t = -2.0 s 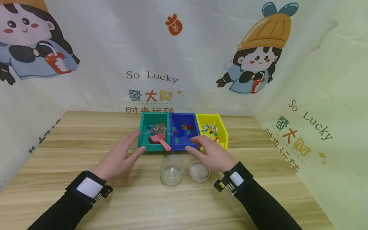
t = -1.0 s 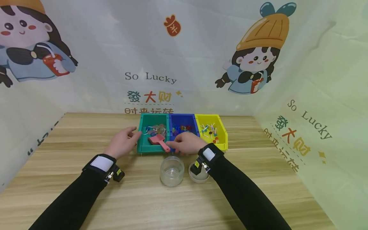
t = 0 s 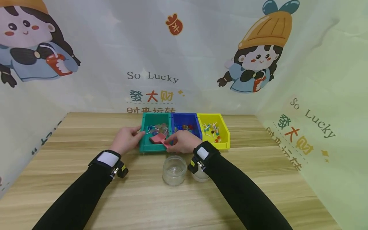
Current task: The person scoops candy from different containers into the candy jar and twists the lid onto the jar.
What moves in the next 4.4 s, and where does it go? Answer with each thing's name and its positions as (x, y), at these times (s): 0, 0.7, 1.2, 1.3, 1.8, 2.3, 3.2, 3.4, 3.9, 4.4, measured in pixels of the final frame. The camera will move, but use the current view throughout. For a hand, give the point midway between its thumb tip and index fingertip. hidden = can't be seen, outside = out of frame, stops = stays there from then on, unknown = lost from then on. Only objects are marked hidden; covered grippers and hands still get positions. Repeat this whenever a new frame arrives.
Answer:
pink plastic scoop: (160, 139) (160, 140) (156, 140) (159, 140) (159, 134) (158, 128) (160, 125) (156, 126) (154, 130) (156, 133)
right hand: (163, 145) (166, 143) (157, 140) (157, 142) (157, 140) (157, 128) (167, 124) (164, 128) (168, 124) (172, 129)

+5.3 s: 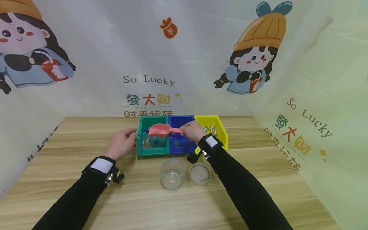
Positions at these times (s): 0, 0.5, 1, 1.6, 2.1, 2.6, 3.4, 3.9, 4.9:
pink plastic scoop: (163, 130) (166, 130) (174, 131) (182, 136) (189, 144) (192, 151) (193, 157) stops
left hand: (135, 129) (133, 129) (132, 130) (138, 133) (155, 154) (167, 165) (170, 167) stops
right hand: (177, 131) (180, 128) (188, 129) (196, 134) (203, 141) (206, 146) stops

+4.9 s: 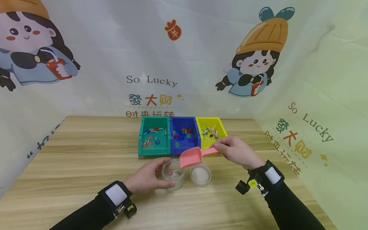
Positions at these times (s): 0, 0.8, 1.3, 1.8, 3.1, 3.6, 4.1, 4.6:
pink plastic scoop: (194, 156) (195, 150) (197, 146) (198, 139) (192, 136) (190, 141) (188, 142) (184, 139)
left hand: (171, 166) (161, 149) (150, 137) (139, 129) stops
right hand: (206, 146) (207, 142) (210, 140) (212, 135) (200, 131) (195, 134) (190, 141) (186, 143)

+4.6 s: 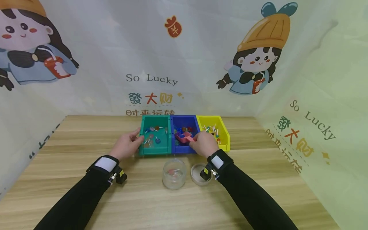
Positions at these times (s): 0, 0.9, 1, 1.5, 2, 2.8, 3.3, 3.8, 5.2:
pink plastic scoop: (185, 138) (181, 132) (181, 132) (181, 131) (184, 126) (190, 123) (191, 123) (197, 124) (209, 135)
bunch of orange and blue lollipops: hidden (180, 131) (180, 130) (180, 130) (181, 124) (187, 120) (188, 121) (192, 122) (203, 134)
left hand: (142, 130) (141, 131) (141, 131) (142, 130) (142, 131) (140, 131) (136, 126) (139, 132) (163, 160)
right hand: (187, 142) (183, 137) (181, 137) (181, 137) (183, 137) (191, 134) (195, 134) (202, 135) (218, 142)

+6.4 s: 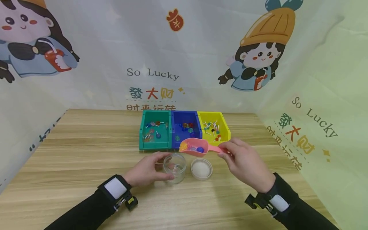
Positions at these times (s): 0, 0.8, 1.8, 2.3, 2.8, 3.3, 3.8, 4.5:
pink plastic scoop: (198, 148) (197, 154) (194, 153) (195, 153) (194, 156) (193, 153) (195, 145) (209, 129)
bunch of orange and blue lollipops: (192, 148) (191, 156) (178, 163) (174, 169) stops
left hand: (170, 161) (169, 161) (169, 161) (170, 161) (170, 161) (170, 158) (165, 146) (144, 124)
right hand: (212, 150) (210, 151) (204, 149) (207, 149) (208, 153) (208, 153) (209, 149) (219, 137)

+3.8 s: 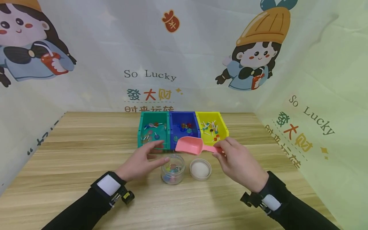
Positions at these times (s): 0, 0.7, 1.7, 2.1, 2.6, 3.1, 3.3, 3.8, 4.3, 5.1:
pink plastic scoop: (193, 146) (206, 129) (220, 127) (219, 135) (218, 136) (213, 135) (212, 132) (211, 129) stops
left hand: (163, 147) (142, 126) (140, 128) stops
right hand: (207, 150) (217, 137) (226, 132) (223, 133) (219, 132) (212, 133) (211, 133) (212, 133) (210, 134) (209, 136)

